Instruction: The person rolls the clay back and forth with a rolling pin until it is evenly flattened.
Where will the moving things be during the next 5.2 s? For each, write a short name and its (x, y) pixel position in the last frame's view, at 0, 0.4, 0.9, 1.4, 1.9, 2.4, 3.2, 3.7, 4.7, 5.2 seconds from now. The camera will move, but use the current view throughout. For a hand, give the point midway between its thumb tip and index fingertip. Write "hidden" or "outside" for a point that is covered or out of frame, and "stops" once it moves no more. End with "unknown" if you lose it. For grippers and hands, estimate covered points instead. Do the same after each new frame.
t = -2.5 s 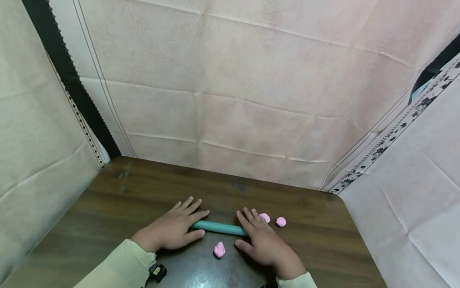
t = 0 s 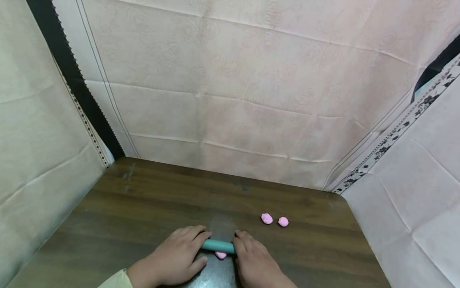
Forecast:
teal rolling pin: (218, 246) (218, 245) (218, 242) (218, 239) (219, 237) (218, 240) (216, 250) (215, 260) (216, 264) (216, 257)
left hand: (210, 246) (212, 242) (213, 235) (213, 227) (213, 221) (213, 229) (209, 250) (204, 268) (205, 274) (209, 256)
right hand: (234, 250) (224, 246) (224, 239) (225, 230) (226, 226) (224, 234) (222, 256) (224, 275) (226, 268) (222, 258)

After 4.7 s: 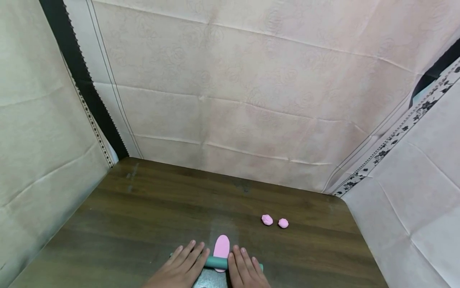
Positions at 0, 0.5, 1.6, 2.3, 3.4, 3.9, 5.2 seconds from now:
teal rolling pin: (217, 262) (217, 256) (218, 240) (218, 237) (217, 254) (217, 261) (217, 250)
left hand: (206, 272) (211, 255) (215, 223) (216, 217) (213, 253) (210, 270) (216, 245)
right hand: (227, 266) (223, 257) (225, 224) (224, 219) (220, 252) (221, 268) (219, 242)

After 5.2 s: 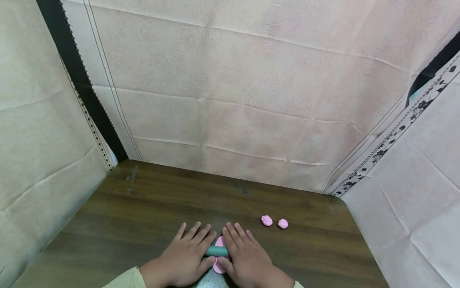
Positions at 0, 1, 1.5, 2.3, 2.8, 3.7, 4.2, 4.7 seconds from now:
teal rolling pin: (216, 251) (218, 234) (218, 233) (217, 247) (216, 255) (217, 238) (218, 229) (219, 225)
left hand: (216, 246) (217, 213) (217, 210) (214, 236) (211, 253) (215, 221) (216, 206) unknown
right hand: (219, 243) (222, 212) (222, 211) (218, 239) (216, 255) (220, 221) (222, 208) (224, 201)

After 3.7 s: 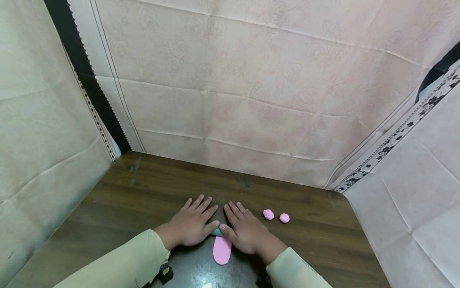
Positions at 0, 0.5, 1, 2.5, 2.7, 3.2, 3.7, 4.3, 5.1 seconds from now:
teal rolling pin: (218, 231) (219, 223) (220, 218) (217, 245) (217, 248) (217, 254) (218, 255) (218, 245) (219, 227)
left hand: (217, 214) (218, 200) unknown
right hand: (221, 215) (223, 202) (226, 195) (219, 243) (218, 250) (219, 262) (219, 266) (218, 242) (221, 208)

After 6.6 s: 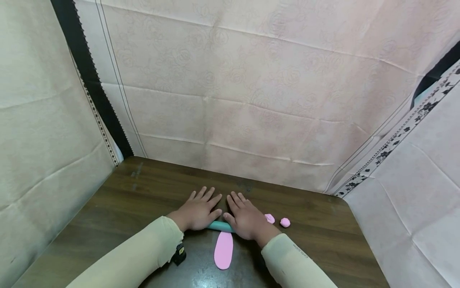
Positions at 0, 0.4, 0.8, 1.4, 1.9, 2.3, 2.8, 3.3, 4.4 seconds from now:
teal rolling pin: (220, 226) (219, 232) (219, 239) (218, 255) (218, 260) (218, 255) (218, 242) (219, 232) (219, 230)
left hand: (220, 203) (219, 213) (218, 229) (213, 259) (212, 272) (213, 262) (216, 234) (217, 213) (216, 211)
right hand: (225, 205) (222, 215) (220, 230) (219, 257) (221, 264) (218, 259) (218, 232) (219, 213) (222, 212)

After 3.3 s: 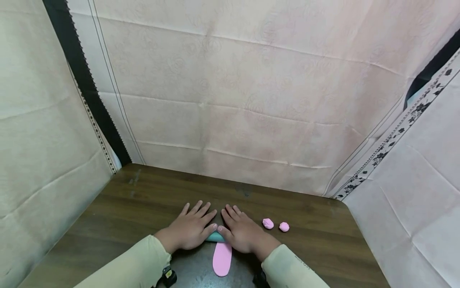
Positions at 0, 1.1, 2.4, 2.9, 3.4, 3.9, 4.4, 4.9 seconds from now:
teal rolling pin: (217, 238) (217, 235) (216, 265) (216, 262) (216, 250) (217, 240) (217, 231) (218, 229)
left hand: (215, 219) (214, 216) (209, 278) (211, 271) (215, 244) (216, 222) (216, 209) (218, 229)
right hand: (218, 218) (220, 217) (218, 271) (216, 265) (216, 242) (218, 223) (220, 211) (219, 209)

